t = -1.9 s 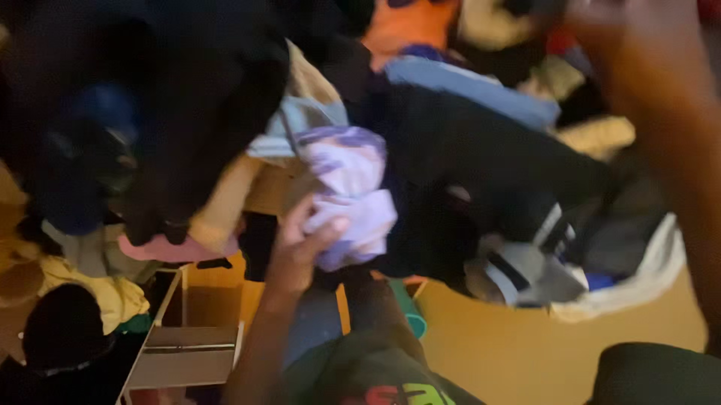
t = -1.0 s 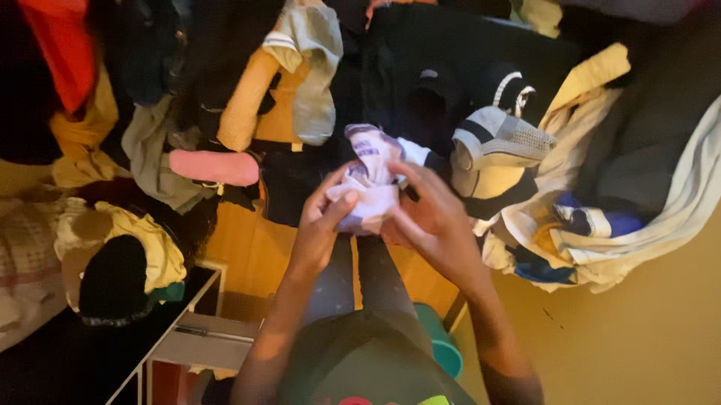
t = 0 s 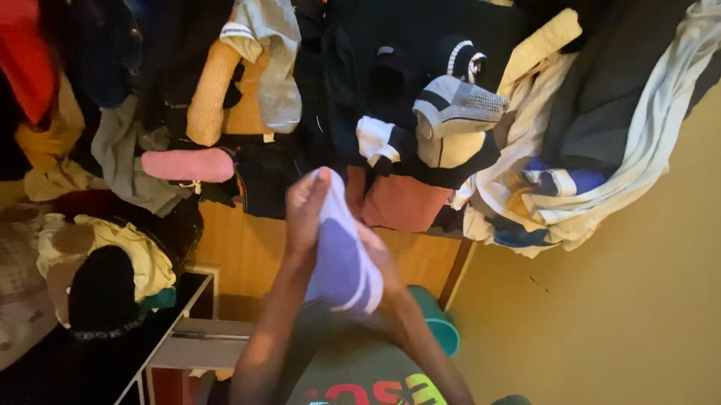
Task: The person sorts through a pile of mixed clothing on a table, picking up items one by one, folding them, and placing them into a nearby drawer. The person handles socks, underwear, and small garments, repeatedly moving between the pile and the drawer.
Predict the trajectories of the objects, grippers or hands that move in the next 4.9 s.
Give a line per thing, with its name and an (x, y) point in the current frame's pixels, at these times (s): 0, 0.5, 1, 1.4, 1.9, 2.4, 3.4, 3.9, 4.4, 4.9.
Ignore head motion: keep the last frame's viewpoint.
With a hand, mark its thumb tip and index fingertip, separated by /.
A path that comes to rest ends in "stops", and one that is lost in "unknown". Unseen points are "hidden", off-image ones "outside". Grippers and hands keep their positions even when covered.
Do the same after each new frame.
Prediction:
lavender and purple socks: (341, 247) (304, 213) (336, 175) (358, 168) (268, 262) outside hidden hidden hidden hidden
small white and black socks: (381, 141) (357, 142) (374, 189) (385, 189) hidden hidden hidden hidden hidden hidden
gray, white and black striped sock bundle: (454, 118) (454, 118) (454, 118) (414, 120) (312, 262) outside hidden hidden hidden hidden
left hand: (329, 176)/(339, 193) (299, 223)/(296, 187) (312, 183)/(331, 163) (333, 174)/(348, 159) (250, 280)/(273, 252) outside (200, 333)/(188, 312) (319, 95)/(294, 64) (397, 8)/outside outside
right hand: (348, 230)/(331, 220) (363, 169)/(371, 142) (397, 183)/(415, 120) (415, 131)/(408, 92) (302, 296)/(299, 245) outside/(214, 398) (222, 311)/(216, 302) (317, 65)/(307, 56) outside outside

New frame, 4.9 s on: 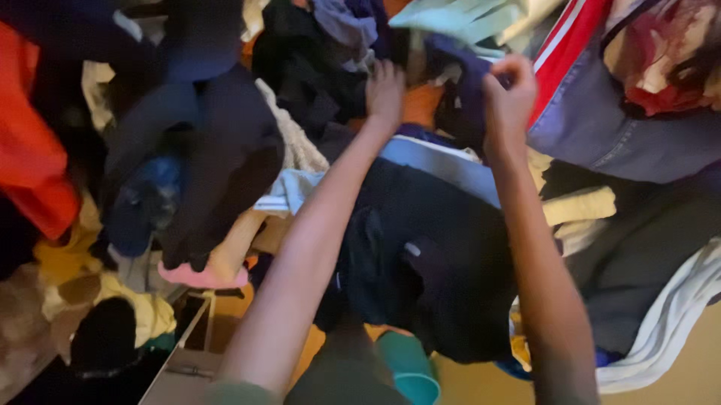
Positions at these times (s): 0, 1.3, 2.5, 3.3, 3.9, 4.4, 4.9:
dark purple socks: (462, 90) (237, 379) (277, 371) outside outside stops
black sock: hidden hidden hidden hidden hidden outside (319, 76)
left hand: (396, 78)/(397, 60) outside/(234, 355) (259, 357)/(266, 347) (266, 376)/(271, 358) (323, 324)/(313, 279) (308, 259)/(302, 227) (286, 228)/(279, 188)
right hand: (483, 84)/(491, 75) (296, 369)/(289, 340) (317, 359)/(309, 336) (325, 378)/(306, 342) (405, 330)/(437, 301) (339, 41)/(338, 21) (365, 55)/(376, 61)

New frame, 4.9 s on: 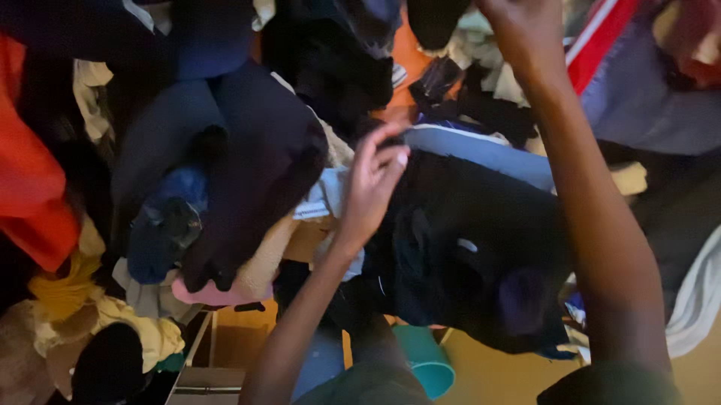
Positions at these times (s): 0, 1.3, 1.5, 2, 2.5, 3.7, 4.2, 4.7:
black sock: (435, 20) (406, 336) (402, 329) (455, 365) (479, 374) (414, 388) outside (424, 404)
black sock: hidden (421, 253) (421, 253) (421, 253) (392, 343) outside outside outside
left hand: (404, 156)/(394, 122) (429, 381)/(425, 292) (427, 358)/(419, 307) (408, 276)/(405, 253) (366, 307)/(379, 286) (381, 384)/(384, 365) (370, 352)/(378, 351) (387, 362)/(395, 358)
right hand: outside/(491, 6) (545, 374)/(562, 357) (425, 360)/(427, 340) (486, 358)/(464, 328) (490, 374)/(509, 342) (442, 367)/(438, 361) outside (440, 380)/(437, 356)

